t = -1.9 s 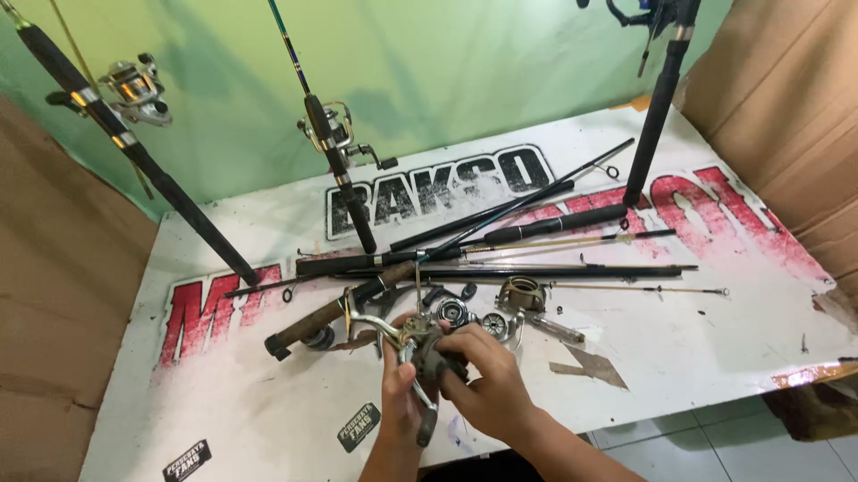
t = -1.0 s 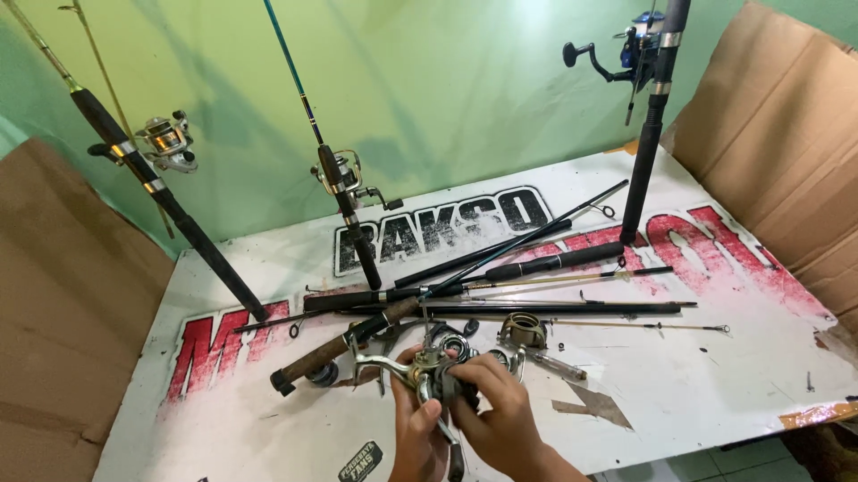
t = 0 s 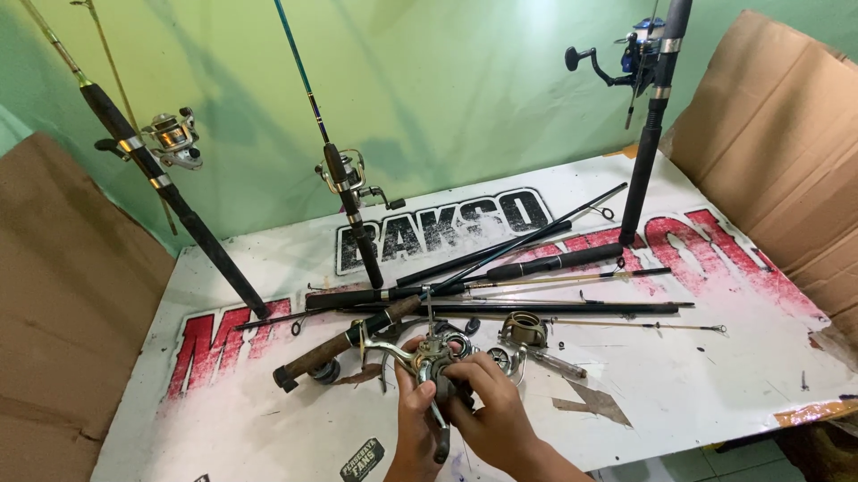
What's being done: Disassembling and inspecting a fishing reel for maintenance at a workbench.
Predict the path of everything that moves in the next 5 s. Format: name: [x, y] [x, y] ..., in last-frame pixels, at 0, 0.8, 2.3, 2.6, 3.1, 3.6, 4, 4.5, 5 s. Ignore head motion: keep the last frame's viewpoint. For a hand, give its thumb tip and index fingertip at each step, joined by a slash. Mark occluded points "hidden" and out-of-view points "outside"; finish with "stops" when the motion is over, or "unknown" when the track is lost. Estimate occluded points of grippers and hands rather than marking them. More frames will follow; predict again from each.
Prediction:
silver spinning reel body: [429, 360] [441, 361] [436, 360] [439, 359] [435, 364] [435, 363] [429, 370] [434, 379] [429, 374]
folded dark gray abrasive pad: [450, 382] [464, 379] [469, 370] [473, 369] [470, 373] [467, 376] [455, 384] [462, 381] [454, 384]
left hand: [433, 385]/[421, 335] [439, 404]/[435, 344] [416, 369]/[430, 333] [422, 367]/[436, 334] [415, 369]/[438, 344] [407, 368]/[432, 356] [420, 372]/[425, 338] [428, 395]/[430, 349] [426, 384]/[427, 340]
right hand: [445, 399]/[445, 379] [459, 393]/[464, 372] [462, 379]/[456, 378] [463, 378]/[457, 373] [463, 384]/[457, 378] [457, 382]/[453, 374] [448, 394]/[445, 384] stops

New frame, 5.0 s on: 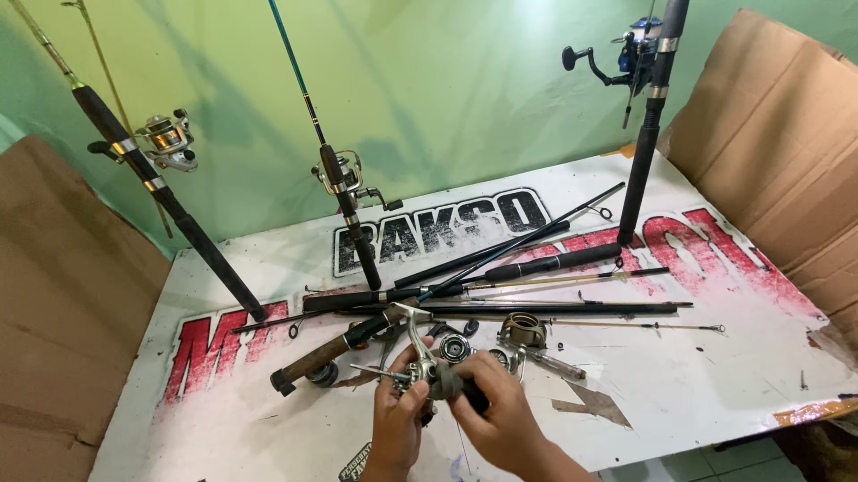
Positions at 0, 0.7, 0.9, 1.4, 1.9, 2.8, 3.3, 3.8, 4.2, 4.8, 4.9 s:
silver spinning reel body: [428, 375] [432, 375] [431, 377] [436, 392] [452, 414] [437, 409] [442, 418] [440, 420] [438, 424] [435, 420] [443, 424]
folded dark gray abrasive pad: [453, 384] [458, 381] [455, 383] [464, 375] [471, 356] [469, 367] [460, 367] [457, 371] [474, 351] [479, 352] [462, 364]
left hand: [425, 385]/[426, 341] [428, 387]/[435, 343] [427, 387]/[435, 344] [439, 408]/[454, 356] [459, 437]/[466, 385] [444, 430]/[446, 364] [445, 439]/[453, 383] [438, 439]/[452, 382] [428, 444]/[450, 380] [427, 436]/[442, 375] [445, 440]/[463, 380]
right hand: [450, 397]/[447, 388] [456, 392]/[451, 380] [455, 397]/[448, 384] [464, 385]/[460, 380] [471, 368]/[469, 351] [471, 376]/[464, 365] [458, 376]/[455, 357] [458, 378]/[452, 365] [465, 354]/[469, 341] [477, 363]/[480, 344] [462, 366]/[461, 352]

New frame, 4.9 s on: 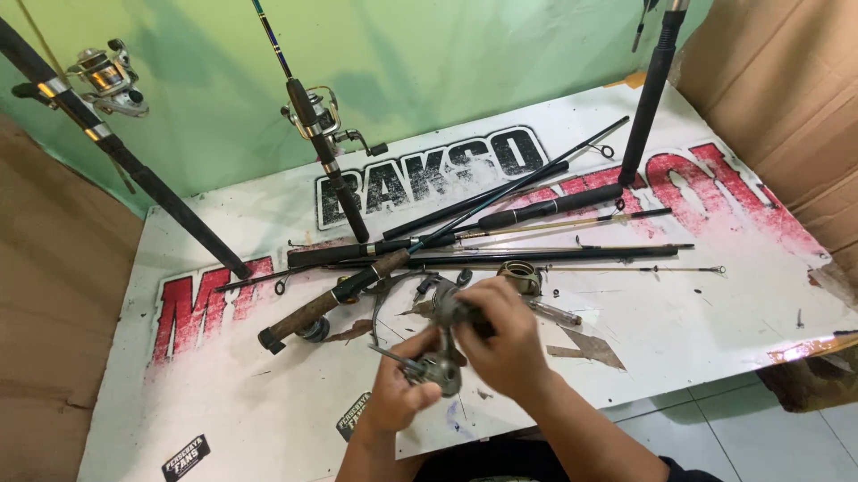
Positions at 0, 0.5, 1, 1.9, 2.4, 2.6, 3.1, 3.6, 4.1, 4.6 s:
silver spinning reel body: [438, 371] [435, 367] [458, 329] [429, 304] [430, 302] [430, 302] [422, 297] [406, 309] stops
folded dark gray abrasive pad: [457, 311] [453, 319] [470, 291] [442, 309] [444, 308] [447, 300] [443, 305] [427, 314] [430, 327] [434, 308]
left hand: [440, 386]/[459, 326] [445, 389]/[456, 336] [472, 352]/[476, 302] [442, 313]/[433, 274] [425, 321]/[435, 271] [422, 318]/[430, 272] [412, 310]/[420, 271] [383, 318]/[405, 280] [383, 307]/[408, 286] [390, 307]/[412, 287]
right hand: [457, 313]/[456, 299] [456, 324]/[447, 312] [479, 305]/[471, 284] [438, 319]/[431, 312] [444, 321]/[436, 298] [452, 315]/[447, 299] [446, 317]/[439, 304] [434, 324]/[429, 310] [437, 335]/[429, 320] [438, 322]/[434, 302]

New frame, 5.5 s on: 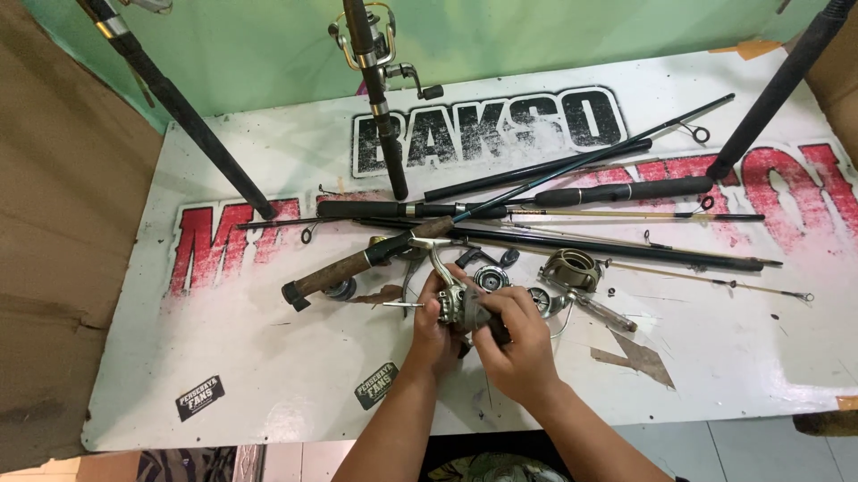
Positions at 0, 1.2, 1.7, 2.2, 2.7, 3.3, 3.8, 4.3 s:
left hand: [436, 304]/[460, 274] [431, 295]/[455, 270] stops

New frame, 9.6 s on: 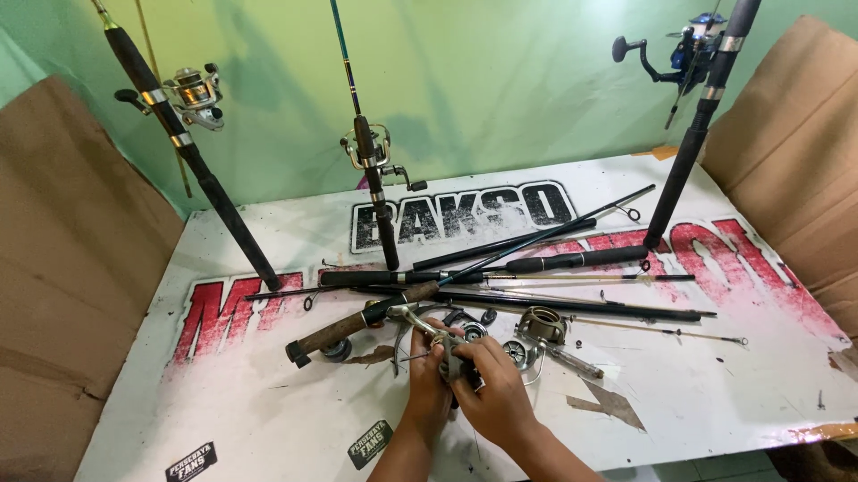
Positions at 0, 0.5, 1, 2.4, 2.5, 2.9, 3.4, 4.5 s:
silver spinning reel body: [446, 351] [447, 349] [446, 351] [445, 353] [447, 354] [445, 350] [441, 347] [423, 359]
folded dark gray abrasive pad: [459, 364] [465, 362] [463, 363] [474, 354] [468, 360] [472, 354] [463, 364] [509, 372]
left hand: [440, 347]/[441, 326] [438, 347]/[437, 326] [444, 348]/[437, 328] [434, 349]/[442, 329] [435, 352]/[441, 329] [433, 347]/[441, 326] [416, 343]/[432, 323] [397, 352]/[419, 326]
right hand: [459, 376]/[455, 353] [464, 371]/[461, 350] [461, 376]/[461, 354] [472, 361]/[469, 349] [467, 371]/[459, 352] [472, 364]/[465, 344] [461, 371]/[464, 359] [510, 376]/[507, 359]

